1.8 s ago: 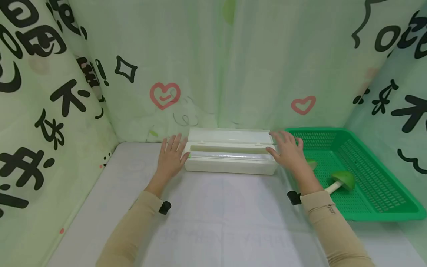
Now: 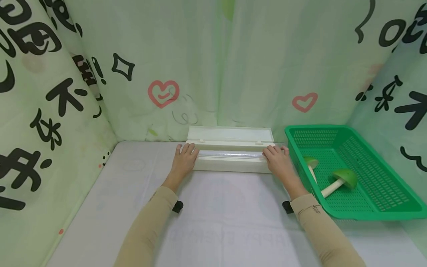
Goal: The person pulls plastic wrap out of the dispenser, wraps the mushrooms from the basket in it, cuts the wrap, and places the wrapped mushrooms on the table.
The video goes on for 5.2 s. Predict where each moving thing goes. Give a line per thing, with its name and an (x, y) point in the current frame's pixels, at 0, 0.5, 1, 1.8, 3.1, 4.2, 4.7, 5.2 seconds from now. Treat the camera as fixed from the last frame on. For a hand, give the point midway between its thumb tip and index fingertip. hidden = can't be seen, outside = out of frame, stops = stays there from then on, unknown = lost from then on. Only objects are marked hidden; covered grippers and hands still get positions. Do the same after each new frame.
clear plastic wrap: (231, 154) (231, 153) (231, 150) (232, 145) (236, 138) (239, 141) (240, 165) (236, 187)
left hand: (203, 152) (201, 148) (199, 144) (199, 135) (198, 119) (195, 125) (196, 175) (198, 218)
right hand: (269, 153) (270, 148) (273, 142) (278, 133) (291, 116) (304, 121) (311, 169) (298, 221)

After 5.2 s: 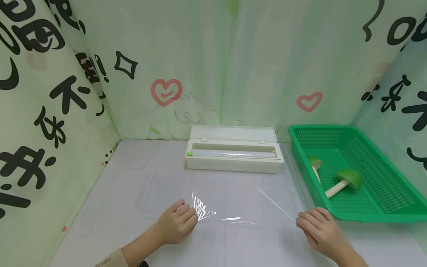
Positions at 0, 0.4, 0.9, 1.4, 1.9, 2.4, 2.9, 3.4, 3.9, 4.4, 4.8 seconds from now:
clear plastic wrap: (239, 187) (238, 192) stops
green-capped toy mushroom: (315, 166) (315, 166) (315, 166) (315, 166) (315, 166) (315, 166) (315, 166) (315, 166) (314, 167) (314, 164) (313, 153)
left hand: (200, 218) (203, 226) stops
right hand: (302, 222) (291, 230) (285, 233) (286, 231) (285, 229) (311, 143) (313, 145) (310, 157) (311, 159) (310, 158) (310, 144)

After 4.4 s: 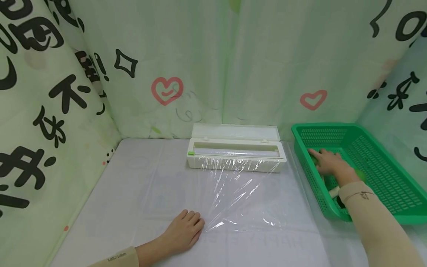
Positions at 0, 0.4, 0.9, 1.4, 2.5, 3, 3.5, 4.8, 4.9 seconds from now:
clear plastic wrap: (240, 195) (239, 195) (239, 195) (237, 197) (238, 184) (238, 183) (237, 194) stops
green-capped toy mushroom: (318, 165) (317, 153) (307, 132) (251, 174) (226, 217) (226, 217) (228, 222) stops
right hand: (313, 157) (313, 143) (299, 129) (248, 177) (225, 218) (227, 217) (250, 212) (256, 216) (256, 217)

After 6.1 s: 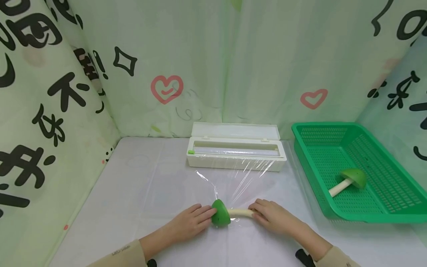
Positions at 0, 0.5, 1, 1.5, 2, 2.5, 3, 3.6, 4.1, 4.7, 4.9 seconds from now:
clear plastic wrap: (236, 189) (236, 188) (237, 187) (236, 185) (237, 185) (237, 181) (237, 179) (237, 178) (238, 176) stops
green-capped toy mushroom: (230, 213) (231, 209) (231, 207) (231, 205) (231, 203) (230, 197) (232, 192) (231, 187) (230, 184) stops
left hand: (215, 218) (217, 209) (218, 205) (218, 200) (219, 195) (217, 189) (218, 182) (213, 176) (215, 175) stops
right hand: (256, 211) (263, 216) (268, 218) (269, 206) (268, 213) (269, 198) (270, 190) (266, 185) (264, 186) (248, 188) (241, 185)

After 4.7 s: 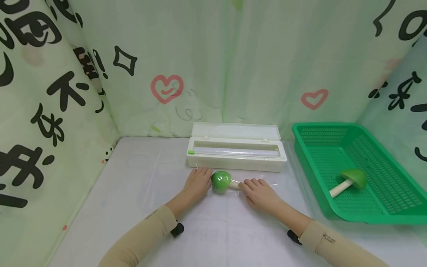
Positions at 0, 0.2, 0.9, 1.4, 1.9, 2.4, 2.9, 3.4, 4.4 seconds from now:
left hand: (216, 176) (216, 175) (217, 175) (225, 179) (216, 177) (219, 174) (227, 177) stops
right hand: (248, 188) (242, 185) (237, 183) (237, 183) (237, 183) (237, 184) (237, 183) (239, 183) (243, 182)

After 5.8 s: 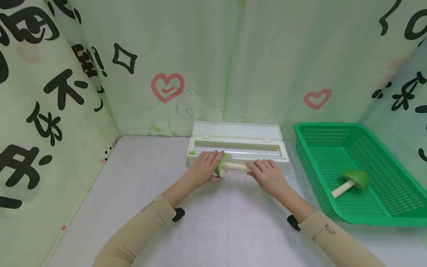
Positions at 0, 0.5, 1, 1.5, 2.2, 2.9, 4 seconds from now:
clear plastic wrap: (238, 162) (238, 154) (239, 145) (240, 139) (243, 134) (244, 166) (242, 177)
green-capped toy mushroom: (229, 165) (229, 150) (231, 136) (232, 128) (234, 121) (235, 172) (228, 196)
left hand: (228, 165) (228, 150) (229, 137) (231, 130) (232, 123) (234, 173) (231, 197)
right hand: (252, 167) (253, 151) (256, 138) (259, 130) (261, 122) (262, 175) (236, 194)

